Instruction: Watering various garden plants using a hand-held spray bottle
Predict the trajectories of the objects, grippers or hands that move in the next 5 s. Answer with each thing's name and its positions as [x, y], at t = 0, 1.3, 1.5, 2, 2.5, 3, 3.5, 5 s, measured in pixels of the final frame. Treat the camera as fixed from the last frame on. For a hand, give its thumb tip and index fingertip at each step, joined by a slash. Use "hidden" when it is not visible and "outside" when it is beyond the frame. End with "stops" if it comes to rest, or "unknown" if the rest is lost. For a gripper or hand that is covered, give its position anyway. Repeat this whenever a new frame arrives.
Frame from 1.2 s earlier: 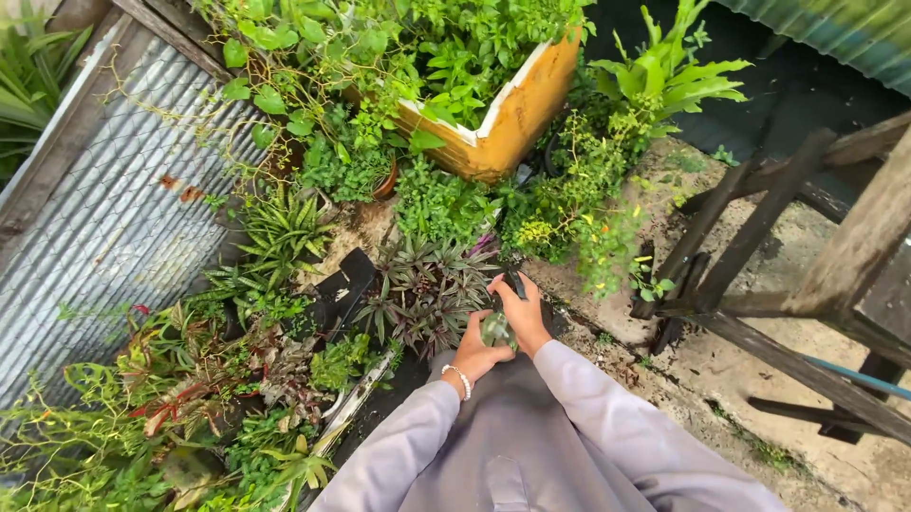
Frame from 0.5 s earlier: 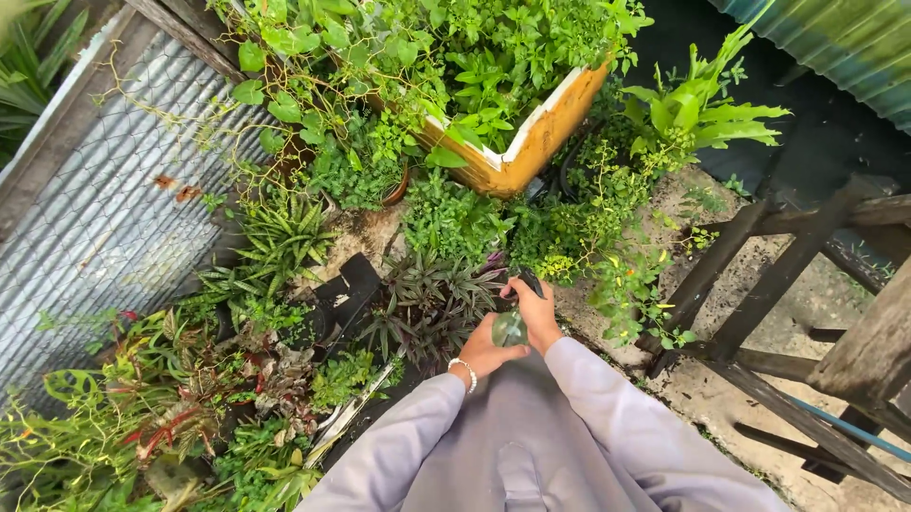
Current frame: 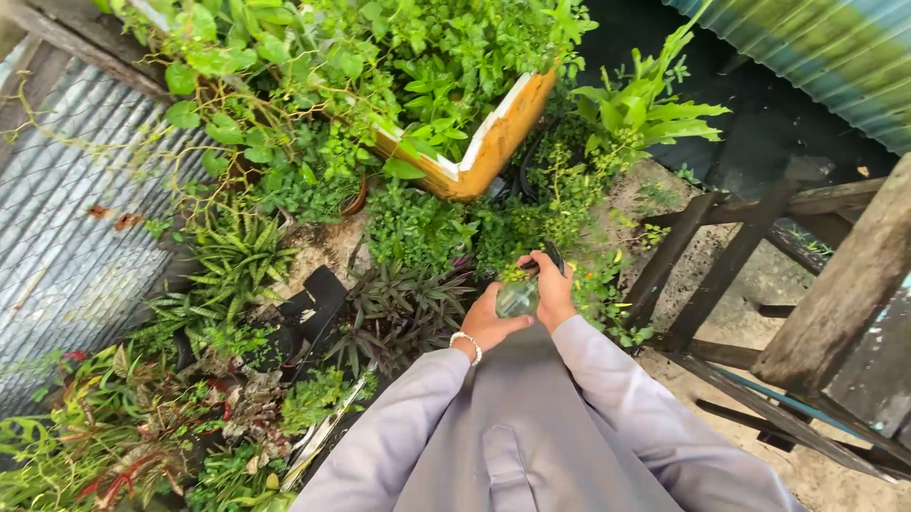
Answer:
clear green spray bottle with black trigger: [524, 289] [621, 227] [589, 212] [501, 226] [433, 209] [399, 190] [435, 199] [571, 92]
left hand: [534, 323]/[509, 294] [639, 264]/[605, 238] [611, 242]/[579, 217] [528, 254]/[497, 229] [465, 240]/[438, 215] [432, 217]/[406, 195] [459, 232]/[434, 206] [571, 155]/[519, 138]
right hand: [532, 255]/[524, 261] [629, 192]/[618, 203] [586, 169]/[578, 181] [485, 186]/[482, 205] [413, 170]/[409, 191] [375, 145]/[374, 167] [426, 156]/[417, 172] [573, 36]/[565, 54]

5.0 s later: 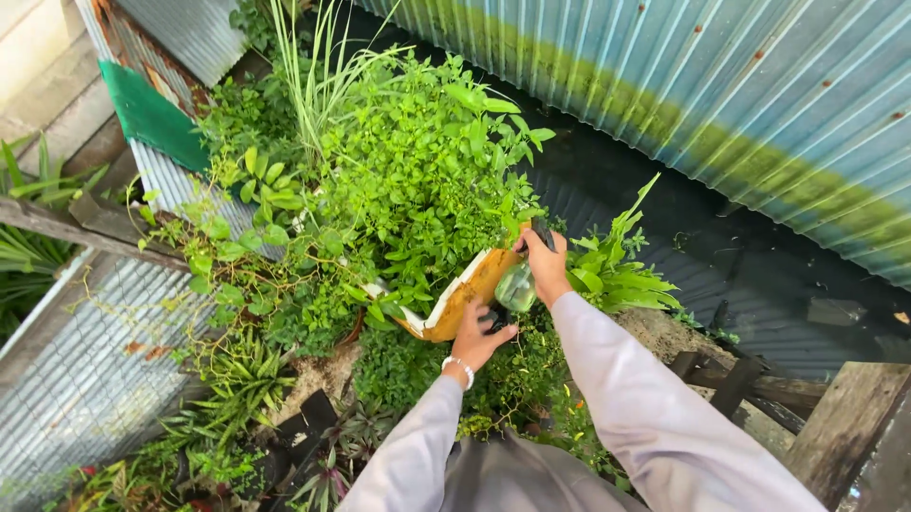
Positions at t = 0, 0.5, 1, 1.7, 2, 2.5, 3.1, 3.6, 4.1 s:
clear green spray bottle with black trigger: [521, 274] [516, 215] [498, 180] [446, 160] [424, 156] [343, 229] [389, 317] [358, 380] outside
right hand: [523, 229]/[515, 244] [518, 170]/[515, 182] [500, 137]/[500, 147] [422, 121]/[425, 124] [399, 112]/[404, 122] [298, 194]/[301, 204] [356, 293]/[357, 301] [327, 347]/[336, 360] [341, 485]/[349, 502]

